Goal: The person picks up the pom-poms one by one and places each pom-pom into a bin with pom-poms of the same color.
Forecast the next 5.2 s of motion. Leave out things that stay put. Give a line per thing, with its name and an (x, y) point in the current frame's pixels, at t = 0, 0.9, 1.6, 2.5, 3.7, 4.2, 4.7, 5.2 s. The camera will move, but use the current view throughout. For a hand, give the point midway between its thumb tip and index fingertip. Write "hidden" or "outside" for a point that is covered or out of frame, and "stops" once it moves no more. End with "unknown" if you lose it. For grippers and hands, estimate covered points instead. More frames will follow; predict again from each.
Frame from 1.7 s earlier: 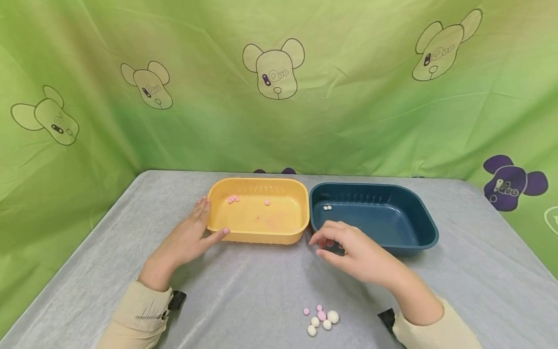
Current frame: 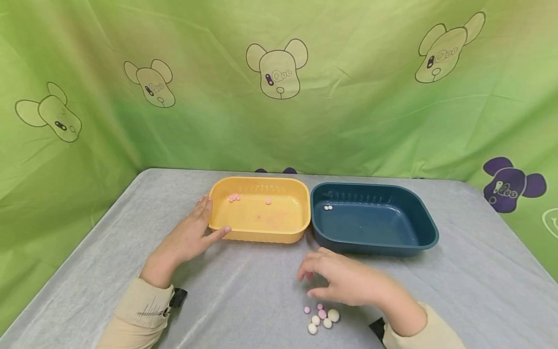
small pink pom-pom: (307, 310) (307, 310) (307, 310) (306, 309) (309, 308) (312, 301) (316, 296) (319, 293)
right hand: (319, 290) (319, 309) (322, 312) (322, 312) (326, 311) (330, 304) (334, 299) (337, 297)

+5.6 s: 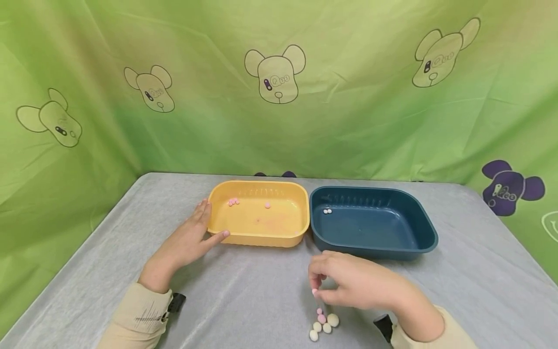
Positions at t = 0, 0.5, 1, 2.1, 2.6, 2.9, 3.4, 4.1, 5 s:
small pink pom-pom: (315, 292) (312, 283) (311, 277) (305, 259) (303, 249) (301, 242) (299, 229) (294, 217) (294, 199)
right hand: (332, 293) (329, 285) (328, 279) (322, 261) (319, 251) (315, 245) (314, 231) (308, 219) (307, 202)

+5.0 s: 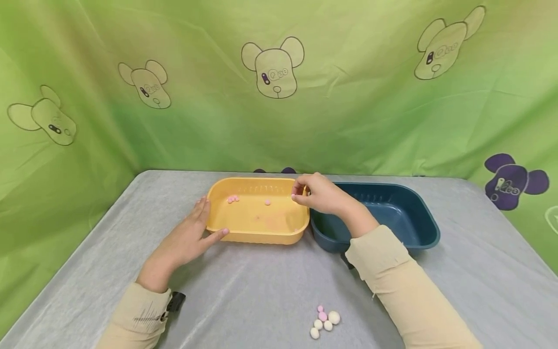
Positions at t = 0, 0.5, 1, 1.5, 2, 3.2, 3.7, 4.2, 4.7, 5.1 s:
small pink pom-pom: (294, 197) (293, 194) (277, 202) (261, 209) stops
right hand: (307, 199) (307, 197) (308, 196) (310, 196) (314, 198) (322, 214) (329, 224) (331, 236) (337, 243) (340, 253)

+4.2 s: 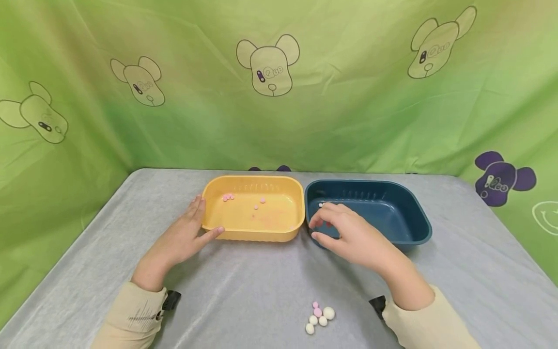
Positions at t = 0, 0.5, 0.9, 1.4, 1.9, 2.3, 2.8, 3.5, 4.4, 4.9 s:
right hand: (326, 233) (332, 240) (335, 249) (334, 262) (331, 281) (326, 292) (327, 302) (328, 309) (333, 307) (332, 304)

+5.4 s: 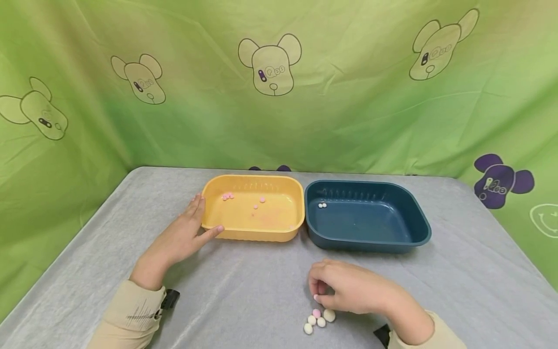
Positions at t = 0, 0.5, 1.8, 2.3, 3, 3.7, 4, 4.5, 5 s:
small pink pom-pom: (316, 297) (317, 296) (316, 279) (311, 267) (305, 254) (300, 242) (297, 232) (294, 219) (294, 207)
right hand: (331, 298) (335, 296) (333, 280) (328, 269) (321, 256) (314, 242) (310, 233) (309, 221) (307, 209)

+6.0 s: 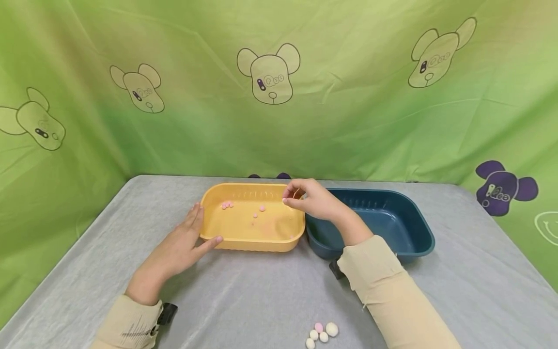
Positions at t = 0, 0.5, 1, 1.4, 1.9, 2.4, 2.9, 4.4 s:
small pink pom-pom: (284, 200) (282, 198) (281, 197) (262, 217) stops
right hand: (299, 202) (298, 199) (296, 199) (297, 199) (301, 199) (305, 197) (312, 200) (322, 227)

